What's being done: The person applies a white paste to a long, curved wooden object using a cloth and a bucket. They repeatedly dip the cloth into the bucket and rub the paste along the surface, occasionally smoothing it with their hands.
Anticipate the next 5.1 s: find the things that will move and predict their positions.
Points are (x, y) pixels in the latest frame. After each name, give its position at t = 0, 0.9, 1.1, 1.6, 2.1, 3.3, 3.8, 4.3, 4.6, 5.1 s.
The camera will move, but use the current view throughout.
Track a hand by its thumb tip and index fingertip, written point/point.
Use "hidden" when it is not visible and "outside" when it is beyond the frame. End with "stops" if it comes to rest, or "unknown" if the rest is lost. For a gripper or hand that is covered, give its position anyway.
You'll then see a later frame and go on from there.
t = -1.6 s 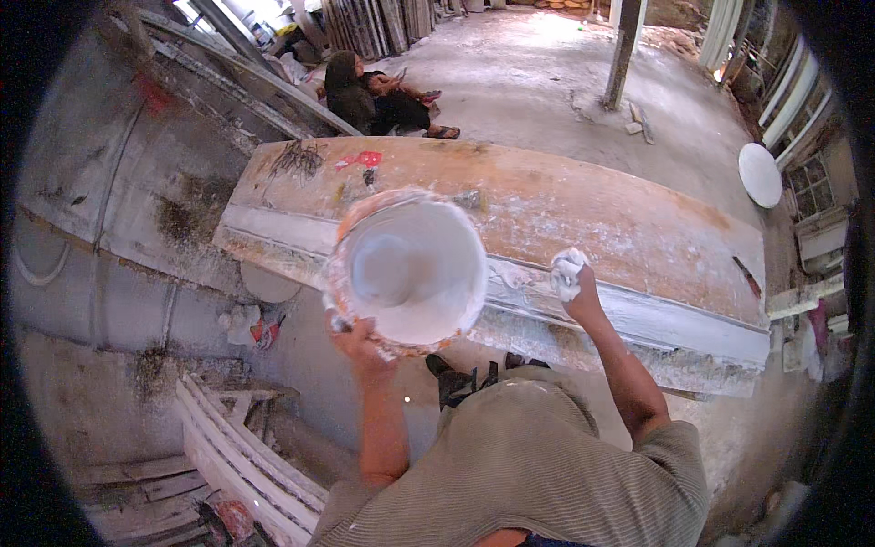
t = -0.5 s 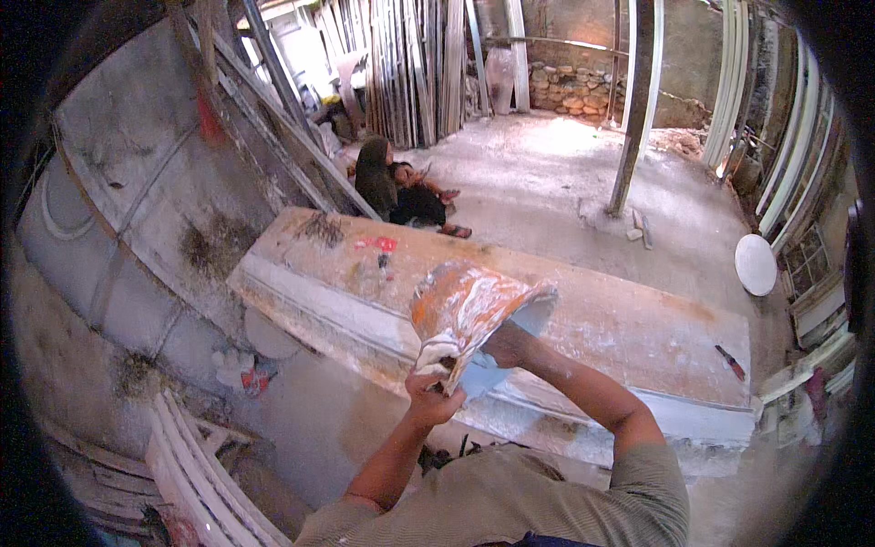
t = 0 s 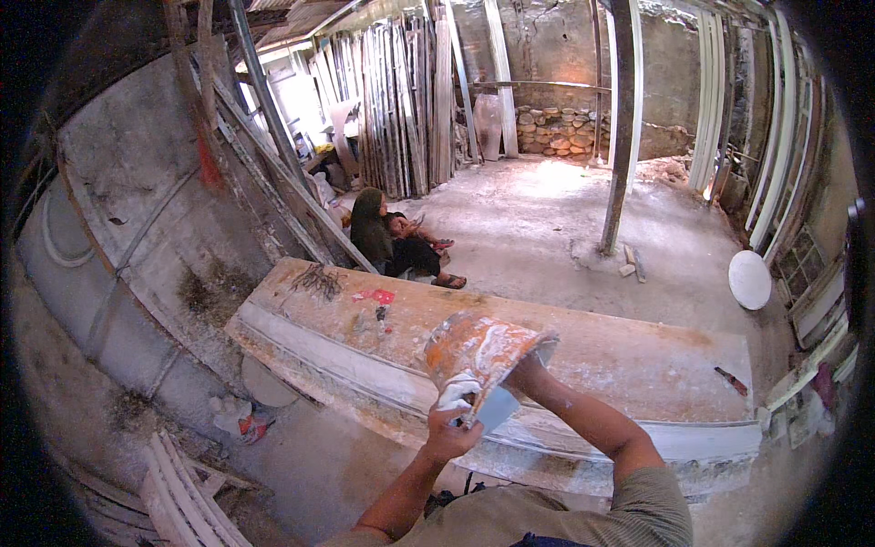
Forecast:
orange plaster-coated bucket: (485, 362) (469, 370) (439, 366) (451, 367) (507, 369) (530, 336) stops
left hand: (482, 422)/(473, 410) (427, 391)/(413, 371) (395, 396)/(386, 374) (401, 401)/(387, 377) (496, 416)/(484, 399) (502, 336)/(492, 329) (370, 386)/(372, 382) (257, 534)/(262, 531) outside outside
right hand: (493, 369)/(488, 357) (575, 385)/(575, 390) (596, 415)/(603, 409) (582, 408)/(585, 403) (497, 415)/(488, 401) (564, 400)/(578, 388) (489, 385)/(492, 373) (344, 360)/(344, 348) (252, 406)/(249, 399) outside

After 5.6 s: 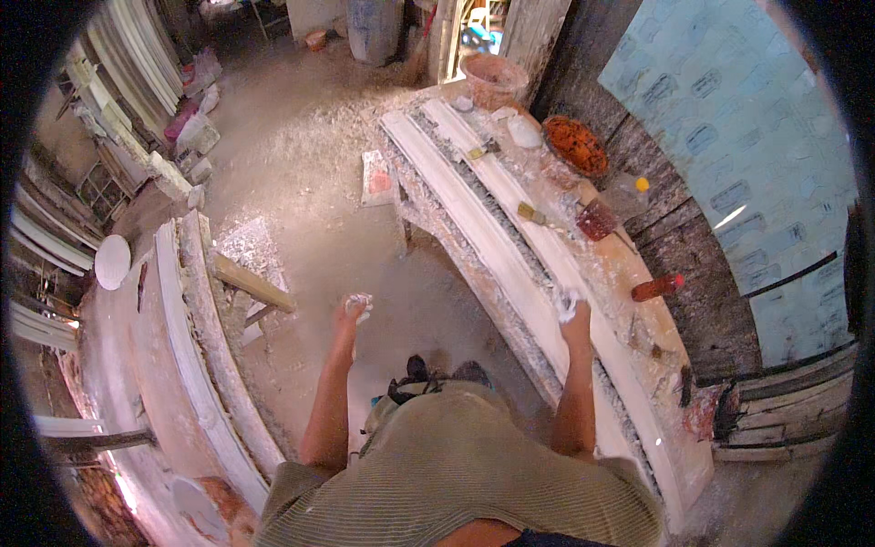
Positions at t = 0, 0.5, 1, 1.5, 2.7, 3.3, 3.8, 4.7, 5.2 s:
left hand: (364, 304)/(359, 298) (316, 280)/(311, 283) (310, 211)/(308, 219) (358, 165)/(361, 168) (284, 264)/(280, 276) (291, 294)/(291, 300) (277, 285)/(277, 291) (201, 404)/(205, 401) (212, 346)/(217, 343)
right hand: (560, 301)/(564, 298) (511, 202)/(518, 200) (476, 162)/(483, 165) (500, 206)/(509, 208) (383, 150)/(385, 148) (343, 166)/(349, 167) (366, 175)/(371, 171) (269, 253)/(272, 248) (317, 239)/(326, 234)

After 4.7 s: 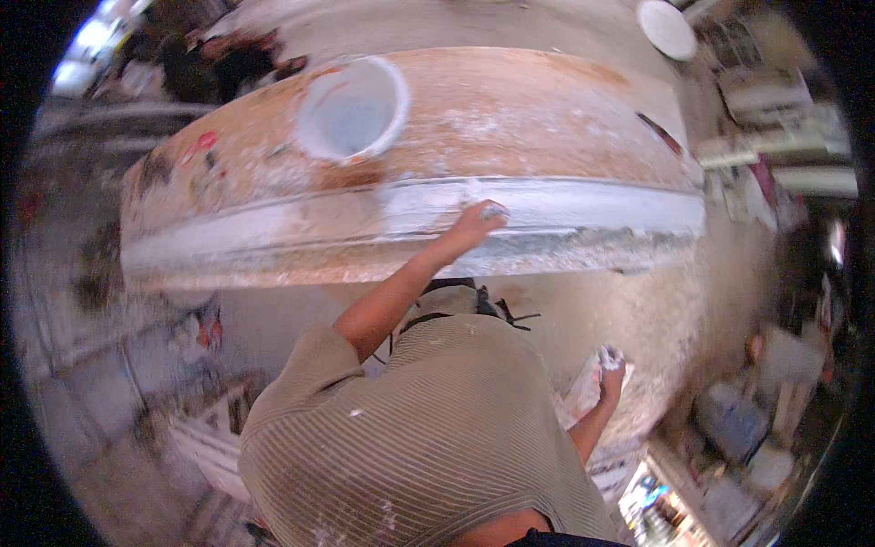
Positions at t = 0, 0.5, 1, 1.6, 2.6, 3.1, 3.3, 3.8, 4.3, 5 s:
plaster-coated profile scraper: hidden hidden hidden (669, 129) (721, 241) (595, 347) (502, 384) (313, 398) (183, 380) (110, 323)
left hand: (509, 222)/(509, 215) (564, 268)/(564, 260) (653, 303)/(653, 285) (663, 132)/(659, 116) (725, 241)/(713, 215) (576, 363)/(564, 356) (474, 406)/(462, 402) (299, 404)/(292, 407) (176, 390)/(176, 393) (113, 338)/(114, 338)
right hand: (604, 354)/(607, 352) (579, 419)/(577, 422) (557, 458)/(555, 458) (614, 416)/(611, 419) (729, 250)/(721, 232) (612, 326)/(603, 313) (523, 353)/(517, 345) (312, 387)/(309, 376) (160, 345)/(163, 341) (108, 319)/(110, 316)

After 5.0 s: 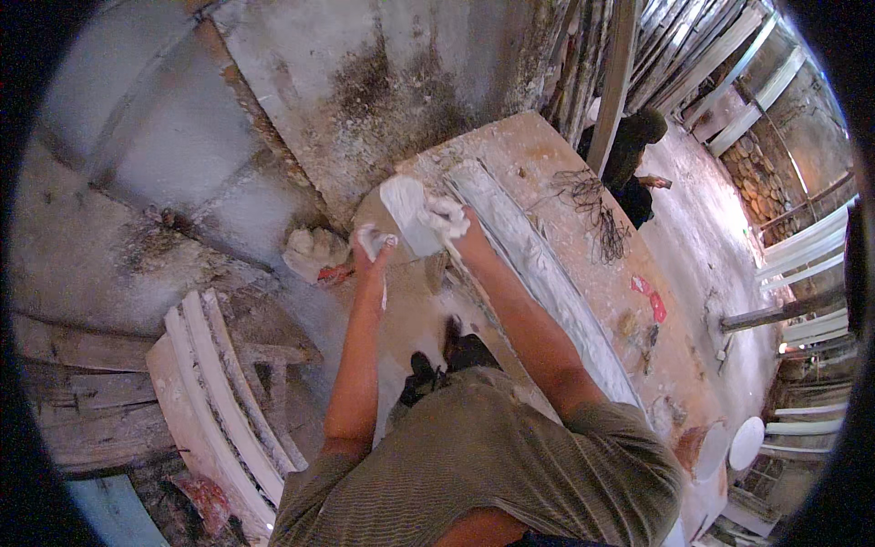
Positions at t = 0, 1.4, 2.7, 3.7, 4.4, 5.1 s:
plaster-coated profile scraper: (410, 216) (454, 149) (577, 320) (659, 487) (675, 542) outside
left hand: (388, 238)/(372, 224) (430, 158)/(420, 152) (556, 321)/(557, 320) (647, 494)/(646, 489) outside/(664, 544) outside
right hand: (425, 216)/(421, 210) (476, 157)/(483, 149) (595, 309)/(593, 302) (671, 481)/(672, 473) (686, 538)/(688, 531) outside

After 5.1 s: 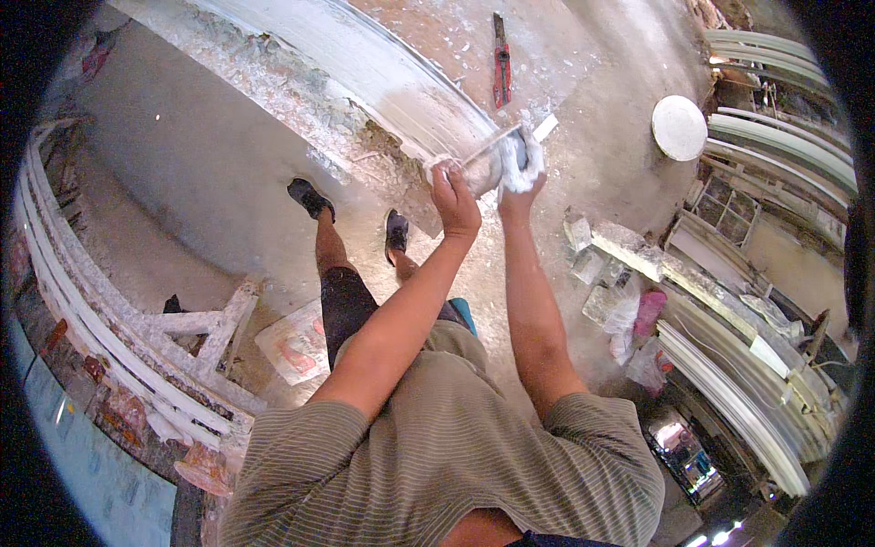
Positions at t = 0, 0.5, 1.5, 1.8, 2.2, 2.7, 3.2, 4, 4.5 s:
plaster-coated profile scraper: (481, 155) (562, 215) (105, 154) (77, 119) hidden hidden hidden hidden hidden
left hand: (453, 167)/(450, 162) (531, 201)/(531, 201) (94, 173)/(105, 154) (67, 135)/(76, 119) unknown
right hand: (509, 145)/(520, 132) (539, 210)/(524, 193) (354, 65)/(358, 50) outside outside unknown

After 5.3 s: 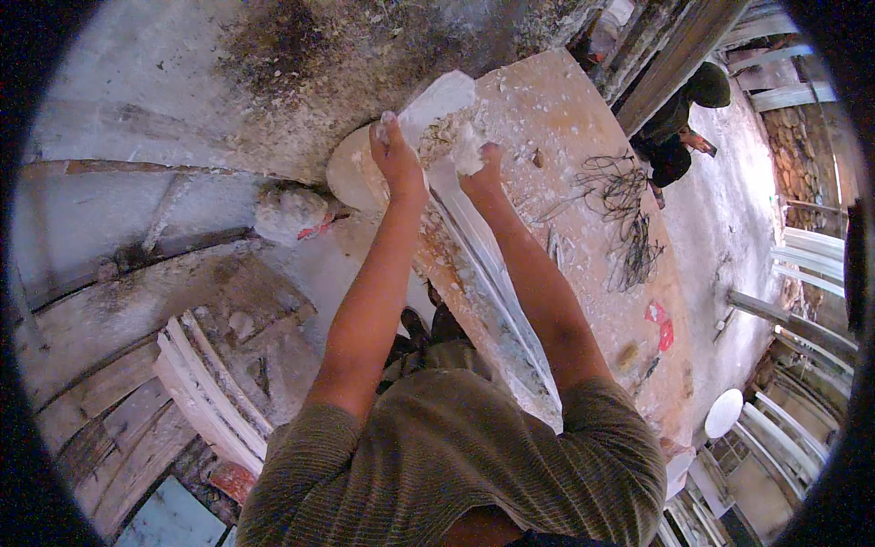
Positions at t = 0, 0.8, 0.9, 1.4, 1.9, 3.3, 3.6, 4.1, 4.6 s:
plaster-coated profile scraper: (431, 107) (461, 144) (463, 149) (459, 152) (538, 282) (619, 483) (623, 500) (627, 516) (629, 527)
left hand: (392, 125)/(378, 124) (418, 152)/(418, 154) (423, 160)/(423, 160) (421, 170)/(419, 166) (507, 295)/(509, 283) (605, 490)/(606, 482) (611, 505)/(612, 499) (618, 521)/(618, 516) (621, 532)/(622, 528)
right hand: (457, 155)/(469, 139) (479, 141)/(485, 130) (483, 149)/(493, 137) (488, 155)/(498, 139) (558, 271)/(556, 261) (631, 481)/(633, 473) (632, 498)/(634, 492) (635, 515)/(637, 510) (637, 524)/(640, 520)

